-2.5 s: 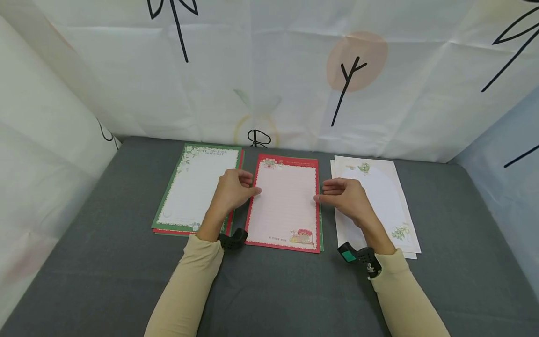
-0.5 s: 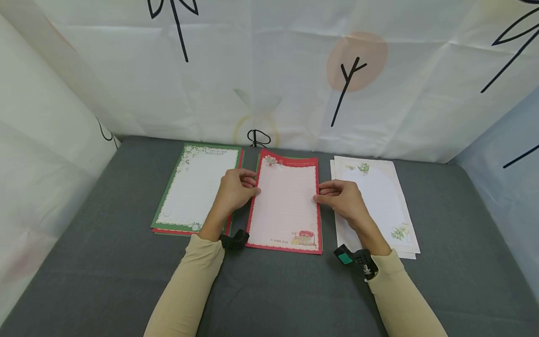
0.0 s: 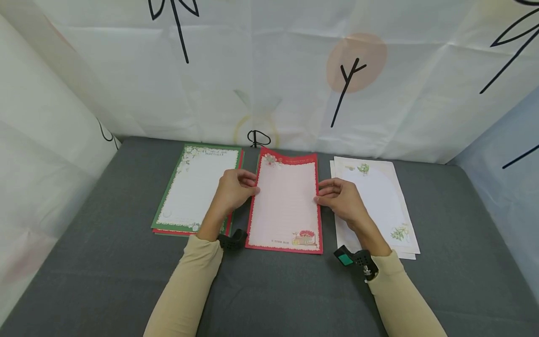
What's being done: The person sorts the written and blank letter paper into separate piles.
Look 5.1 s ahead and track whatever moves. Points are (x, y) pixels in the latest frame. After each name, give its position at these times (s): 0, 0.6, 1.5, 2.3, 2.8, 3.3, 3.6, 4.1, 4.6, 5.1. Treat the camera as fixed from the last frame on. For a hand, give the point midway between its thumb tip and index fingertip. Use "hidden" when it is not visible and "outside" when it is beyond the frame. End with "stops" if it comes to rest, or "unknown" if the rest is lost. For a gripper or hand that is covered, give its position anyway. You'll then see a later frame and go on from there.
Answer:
red-bordered pink letter paper: (286, 201) (287, 189) (291, 180) (296, 177) (302, 177) (316, 176) (337, 176) (366, 183) (379, 192) (381, 196)
left hand: (257, 185) (253, 175) (255, 177) (258, 174) (262, 175) (278, 176) (299, 174) (331, 178) (344, 186) (346, 188)
right hand: (316, 193) (321, 188) (325, 182) (330, 181) (337, 179) (353, 176) (373, 172) (403, 175) (415, 183) (418, 187)

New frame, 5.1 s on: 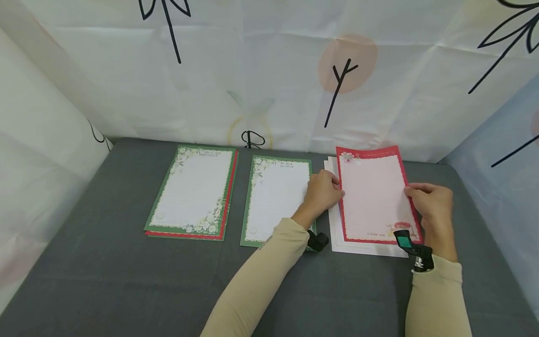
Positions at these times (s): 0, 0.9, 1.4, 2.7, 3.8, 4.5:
left hand: (340, 188) (338, 194) (335, 192) (258, 182) (252, 187) (253, 187)
right hand: (410, 185) (407, 194) (406, 191) (319, 193) (310, 196) (311, 196)

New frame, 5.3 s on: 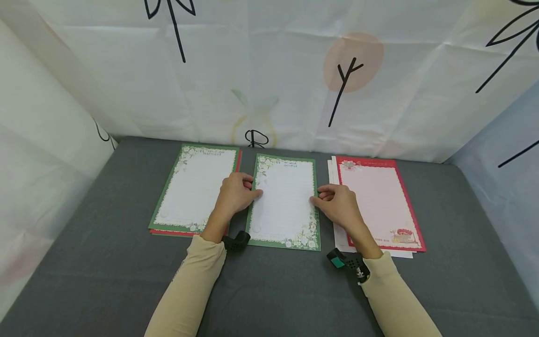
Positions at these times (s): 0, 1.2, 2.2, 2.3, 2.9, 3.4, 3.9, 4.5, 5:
green floral-bordered letter paper: (285, 201) (285, 201) (286, 200) (286, 200) (289, 190) (292, 184) (291, 184) (293, 180) (284, 176)
left hand: (256, 186) (255, 185) (255, 188) (255, 188) (255, 180) (255, 177) (255, 178) (256, 178) (247, 171)
right hand: (314, 196) (314, 196) (316, 195) (317, 194) (322, 192) (324, 187) (324, 185) (325, 184) (318, 182)

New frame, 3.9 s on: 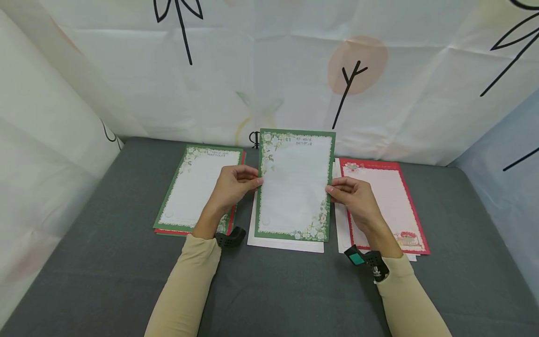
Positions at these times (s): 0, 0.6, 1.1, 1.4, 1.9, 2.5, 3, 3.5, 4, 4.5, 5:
green floral-bordered letter paper: (295, 185) (297, 181) (288, 177) (272, 171) (233, 167) (205, 171) (200, 179) (201, 183) (203, 186) stops
left hand: (259, 179) (260, 179) (251, 172) (235, 166) (196, 159) (169, 162) (165, 167) (166, 172) (166, 173) (166, 171) (192, 163)
right hand: (327, 187) (329, 185) (322, 184) (307, 180) (265, 171) (234, 171) (227, 177) (228, 182) (229, 185) (234, 183) (258, 179)

